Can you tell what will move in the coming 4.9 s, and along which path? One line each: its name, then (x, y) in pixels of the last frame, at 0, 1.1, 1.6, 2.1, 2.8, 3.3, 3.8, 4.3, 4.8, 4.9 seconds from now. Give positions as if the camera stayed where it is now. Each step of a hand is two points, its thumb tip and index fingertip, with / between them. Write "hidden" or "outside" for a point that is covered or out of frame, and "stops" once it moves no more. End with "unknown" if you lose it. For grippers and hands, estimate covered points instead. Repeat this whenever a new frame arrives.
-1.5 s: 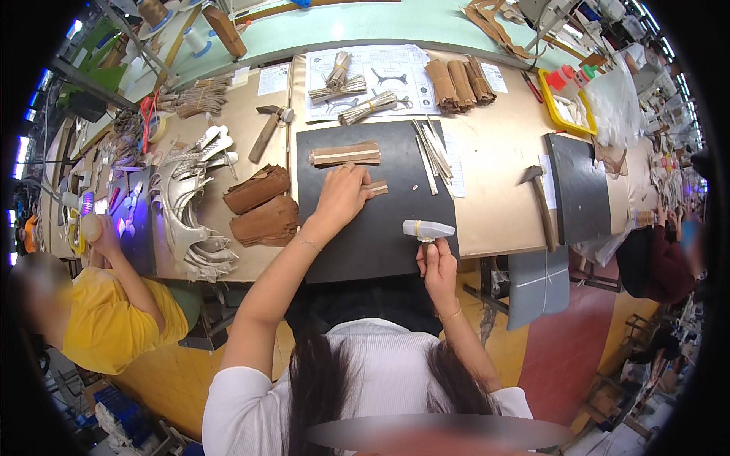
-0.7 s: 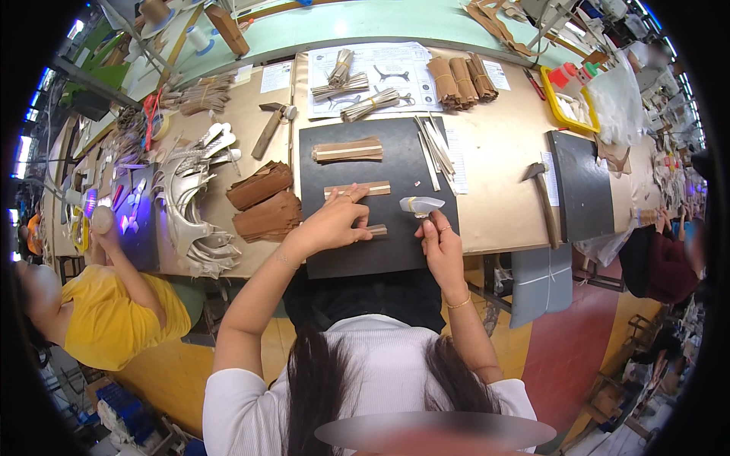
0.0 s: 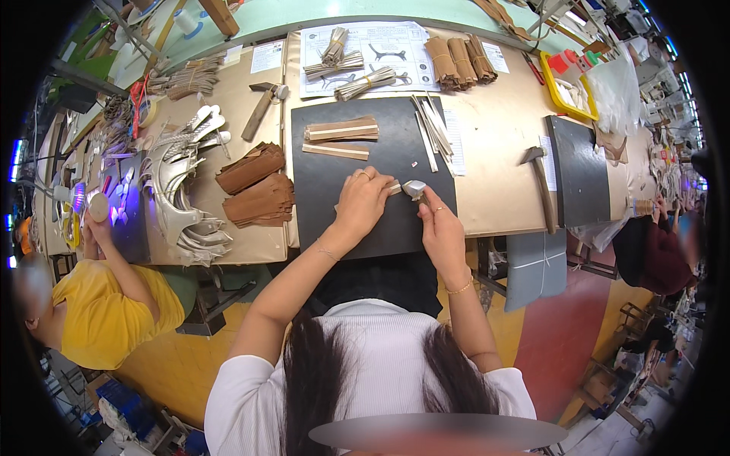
white-headed hammer with wooden handle: (427, 210) (419, 201) (415, 201) (408, 209) (405, 209) (401, 216) (397, 219) (395, 222) (391, 225) (388, 225)
brown leather strip with cream stripe: (370, 196) (372, 199) (371, 201) (363, 206) (363, 207) (368, 204) (370, 208) stops
left hand: (389, 189)/(390, 179) (386, 197)/(387, 193) (380, 200)/(384, 196) (373, 202)/(380, 197) (367, 209)/(373, 202) (364, 213)/(370, 206) (359, 216)/(364, 207) (353, 221)/(358, 211) (350, 227)/(354, 217) (350, 228)/(355, 219)
right hand: (423, 205)/(424, 185) (413, 196)/(412, 172) (408, 199)/(407, 172) (402, 203)/(400, 177) (397, 208)/(393, 181) (391, 212)/(387, 185) (386, 215)/(381, 188) (384, 219)/(377, 191) (380, 224)/(372, 196) (377, 225)/(369, 197)

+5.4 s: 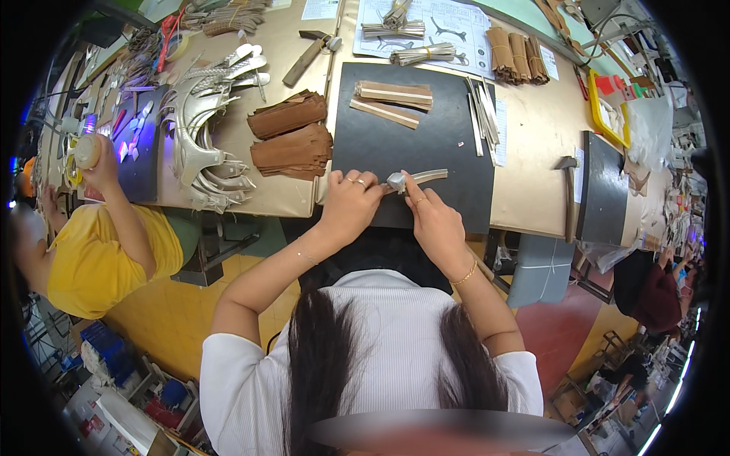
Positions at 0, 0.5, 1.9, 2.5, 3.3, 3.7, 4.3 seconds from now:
white-headed hammer with wooden handle: (421, 205) (418, 207) (470, 212) (454, 207) (457, 203) (451, 199) (451, 200)
left hand: (379, 195)/(381, 190) (378, 202)/(380, 192) (413, 186)/(409, 178) (417, 182)/(422, 170) (417, 185)/(422, 180) stops
right hand: (408, 200)/(404, 169) (405, 203)/(398, 174) (463, 207)/(467, 183) (447, 200)/(452, 174) (451, 197)/(457, 169) (445, 192)/(450, 162) (444, 195)/(449, 170)

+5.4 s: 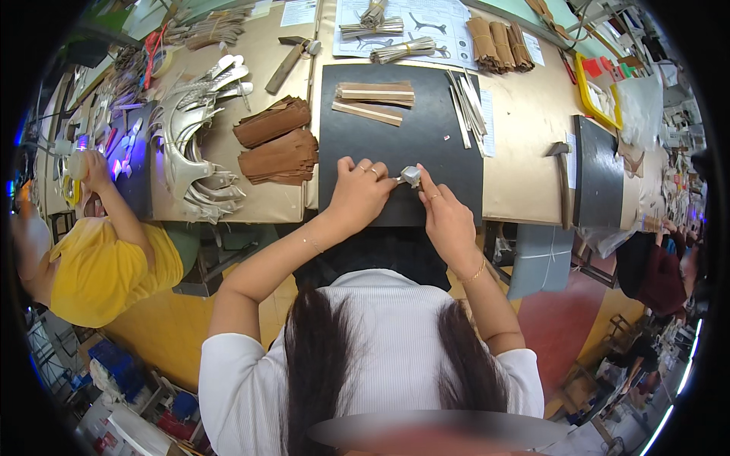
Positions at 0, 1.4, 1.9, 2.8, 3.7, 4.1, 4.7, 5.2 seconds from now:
white-headed hammer with wooden handle: (431, 202) (413, 205) (410, 210) (431, 190) (421, 193) (416, 193) (414, 190) (440, 203)
brown leather strip with cream stripe: (382, 186) (385, 186) (386, 190) (406, 164) (405, 166) (407, 165) (410, 162) (424, 148)
left hand: (386, 187)/(394, 182) (369, 198)/(377, 192) (367, 203)/(373, 196) (384, 177)/(385, 172) (379, 185)/(381, 178) (372, 192)/(377, 179) (374, 195)/(375, 185) (407, 157)/(412, 148)
right hand: (422, 197)/(419, 166) (401, 202)/(397, 172) (398, 208)/(392, 177) (420, 182)/(419, 155) (409, 186)/(405, 156) (403, 187)/(398, 158) (399, 187)/(394, 154) (428, 195)/(429, 162)

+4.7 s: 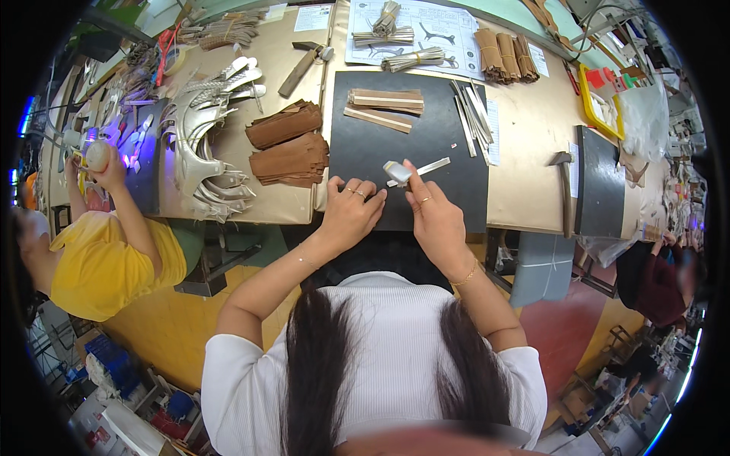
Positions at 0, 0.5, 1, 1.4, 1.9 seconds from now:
white-headed hammer with wooden handle: (421, 199) (447, 212) (464, 225) (441, 203) (438, 205)
brown leather strip with cream stripe: (417, 172) (431, 160) (438, 109) hidden hidden
left hand: (381, 204)/(383, 194) (415, 168)/(420, 159) (435, 122)/(444, 113) (441, 136)/(448, 127) (407, 140)/(409, 127)
right hand: (407, 196)/(403, 164) (435, 205)/(436, 172) (439, 210)/(447, 191) (405, 197)/(410, 182) (405, 195)/(411, 177)

